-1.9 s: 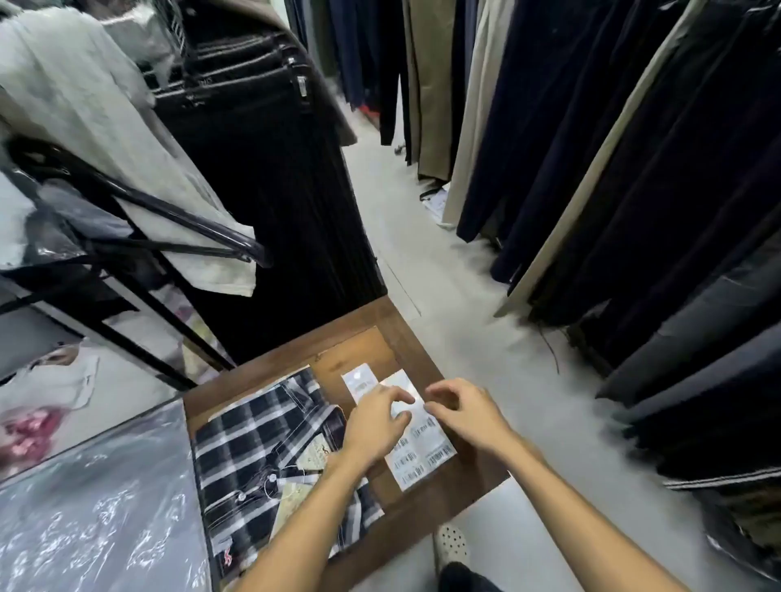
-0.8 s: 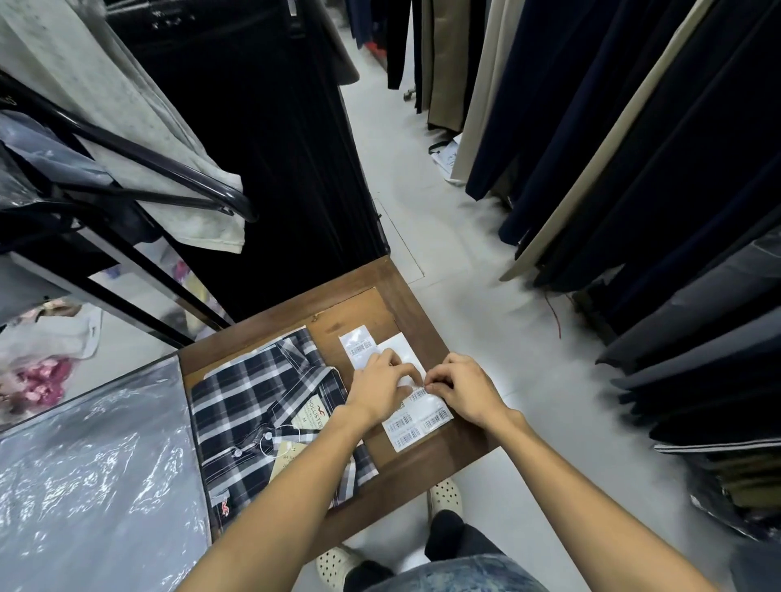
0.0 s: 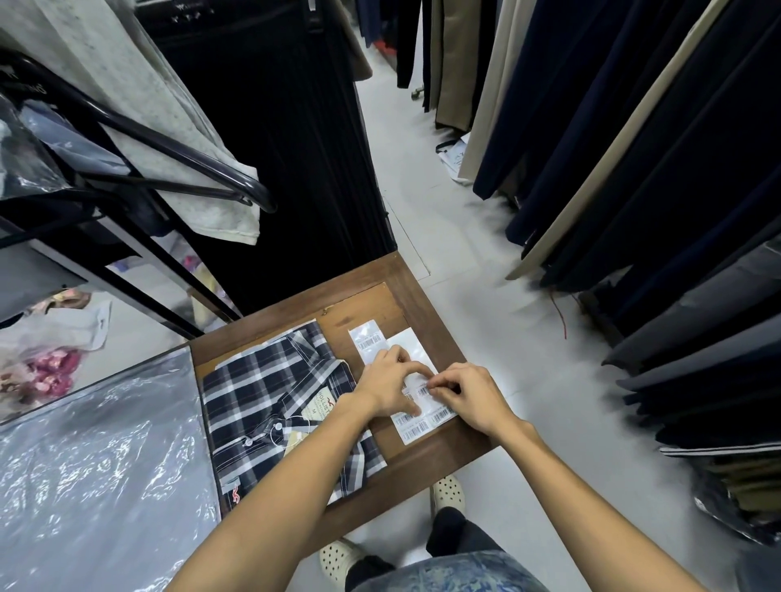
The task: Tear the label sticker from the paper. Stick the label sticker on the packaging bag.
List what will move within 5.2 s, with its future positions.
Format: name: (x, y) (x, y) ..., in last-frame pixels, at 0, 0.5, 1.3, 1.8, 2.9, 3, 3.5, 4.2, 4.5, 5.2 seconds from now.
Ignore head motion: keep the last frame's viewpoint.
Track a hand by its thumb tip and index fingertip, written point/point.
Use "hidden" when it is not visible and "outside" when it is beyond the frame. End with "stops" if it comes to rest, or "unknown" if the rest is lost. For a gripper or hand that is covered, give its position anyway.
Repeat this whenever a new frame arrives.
small white barcode sticker: (422, 387) (414, 379) (269, 343) (85, 401) outside outside (10, 436) stops
left hand: (421, 411)/(430, 375) (419, 410)/(426, 366) (254, 352)/(261, 351) (39, 422)/(51, 424) outside outside outside outside outside outside
right hand: (431, 391)/(425, 387) (424, 379)/(422, 375) (282, 335)/(276, 313) (82, 400)/(84, 371) outside outside (1, 435)/(5, 420) (10, 430)/(22, 414) (8, 433)/(16, 418) (5, 440)/(14, 431)

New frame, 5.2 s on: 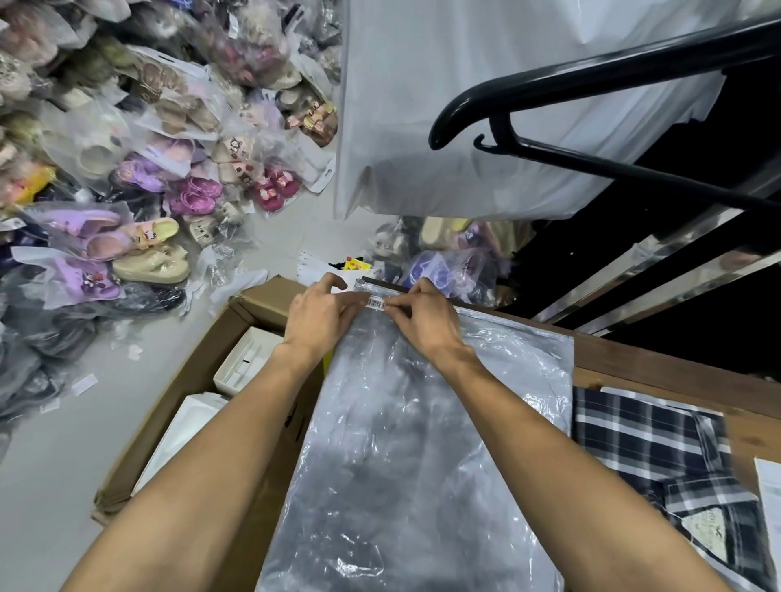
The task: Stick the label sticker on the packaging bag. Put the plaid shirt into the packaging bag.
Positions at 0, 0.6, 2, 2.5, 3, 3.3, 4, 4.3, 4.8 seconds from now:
small white barcode sticker: (376, 303) (373, 306) (370, 302) (691, 470) stops
translucent grey packaging bag: (423, 449) (423, 449) (423, 449) (423, 449) (425, 454) (441, 456) (426, 463) (416, 481) (411, 445)
left hand: (361, 302)/(364, 295) (367, 300)/(359, 290) (372, 323)/(363, 298) (371, 321)/(361, 294) (369, 324)/(373, 295) (459, 382)/(461, 361) (527, 478)/(517, 416) (501, 513)/(529, 435) (449, 526)/(535, 486)
right hand: (388, 308)/(388, 300) (384, 307)/(362, 290) (388, 316)/(361, 296) (406, 324)/(388, 301) (441, 324)/(424, 310) (505, 402)/(494, 389) (617, 510)/(605, 452) (622, 546)/(612, 454) (618, 549)/(615, 457)

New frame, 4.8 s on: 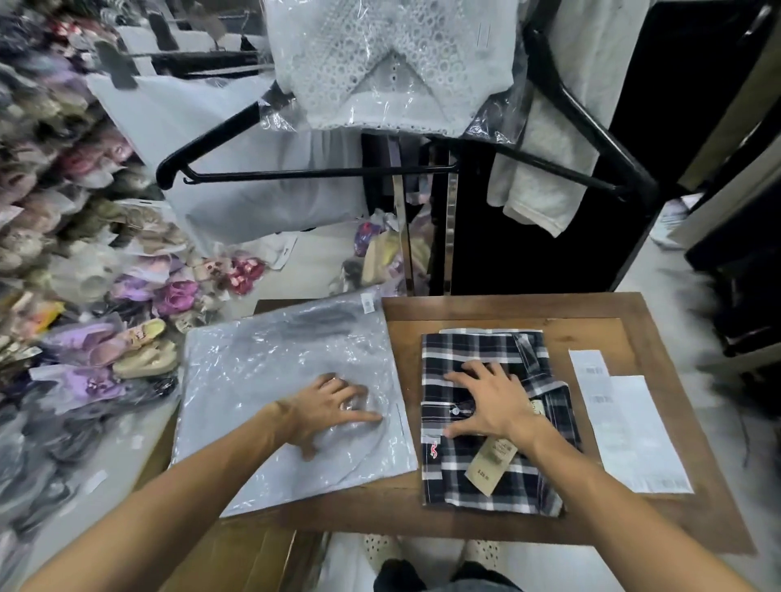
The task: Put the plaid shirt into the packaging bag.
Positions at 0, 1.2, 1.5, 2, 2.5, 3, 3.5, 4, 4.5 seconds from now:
translucent grey packaging bag: (290, 403) (304, 410) (301, 414) (302, 415) (298, 412) (295, 410) (295, 411) (303, 402) (300, 402)
folded plaid shirt: (492, 417) (494, 424) (490, 423) (483, 423) (479, 423) (459, 434) (432, 451) (431, 446) (419, 435)
left hand: (321, 453)/(381, 406) (396, 407)/(390, 413) (394, 407)/(385, 414) (385, 404)/(378, 417) (391, 405)/(383, 414) (403, 398)/(391, 406) (403, 401)/(394, 414) (413, 399)/(403, 412) (405, 416)/(386, 431)
right hand: (443, 435)/(446, 374) (430, 450)/(418, 421) (426, 441)/(428, 431) (415, 402)/(420, 398) (411, 386)/(411, 369) (457, 347)/(465, 339) (428, 356)/(434, 341) (423, 433)/(432, 409) (444, 453)/(443, 411)

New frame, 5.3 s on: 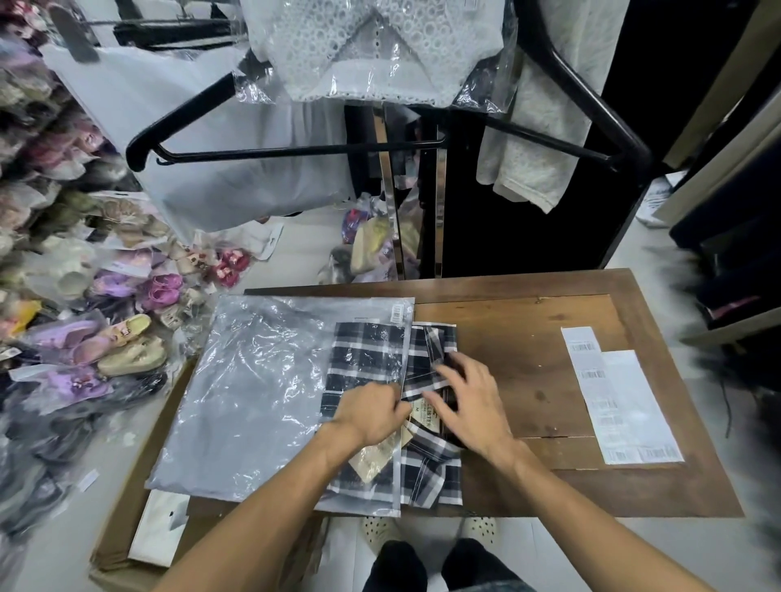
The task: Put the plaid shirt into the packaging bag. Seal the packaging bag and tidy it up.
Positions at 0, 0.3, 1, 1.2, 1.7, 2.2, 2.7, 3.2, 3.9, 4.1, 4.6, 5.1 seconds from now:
translucent grey packaging bag: (293, 397) (294, 395) (300, 395) (302, 397) (308, 396) (309, 393) (305, 399) (302, 400) (303, 395) (302, 393) (305, 396) (318, 398)
folded plaid shirt: (390, 411) (388, 409) (345, 402) (345, 401) (320, 401) (325, 392) stops
left hand: (404, 397)/(390, 412) (409, 396)/(399, 410) (416, 399)/(407, 411) (415, 394)/(406, 405) (421, 398)/(411, 408) (415, 367)/(411, 386) (403, 307)/(414, 293) (397, 313)/(413, 297) (406, 323)/(415, 294) (408, 326)/(415, 294) (403, 367)/(419, 349) (428, 405)/(429, 357)
right hand: (426, 391)/(435, 364) (445, 392)/(457, 373) (442, 358)/(420, 380) (452, 349)/(424, 372) (437, 343)/(382, 378) (436, 322)/(417, 342) (419, 297)/(413, 303) (414, 295)/(415, 312) (418, 349)/(420, 363) (421, 367)/(424, 376) (426, 375)/(432, 391) (442, 391)/(443, 407)

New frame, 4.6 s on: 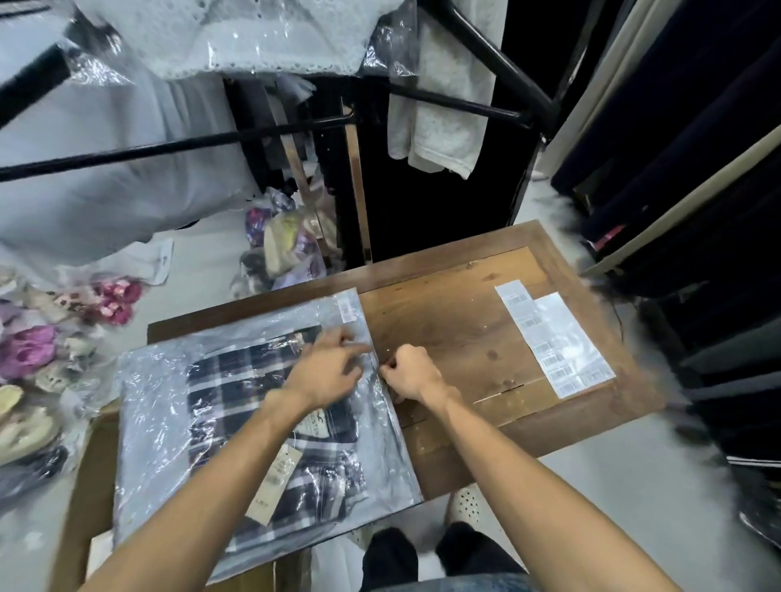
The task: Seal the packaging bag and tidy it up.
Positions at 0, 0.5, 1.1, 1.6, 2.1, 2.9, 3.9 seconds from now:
translucent grey packaging bag: (259, 425) (274, 424) (281, 394) (284, 394) (294, 404) (393, 405) (383, 395)
folded plaid shirt: (275, 433) (275, 433) (275, 433) (275, 433) (317, 410) (390, 385) (381, 368)
left hand: (359, 363)/(370, 340) (393, 395)/(381, 345) (398, 369)/(387, 324) (384, 347)/(377, 323) (359, 355)/(354, 329) (372, 391)/(347, 344) (367, 392)/(346, 333)
right hand: (384, 365)/(392, 379) (403, 376)/(408, 392) (442, 421)/(448, 440) (421, 421)/(414, 400) (353, 421)/(355, 398) (395, 361)/(398, 331) (404, 370)/(410, 324)

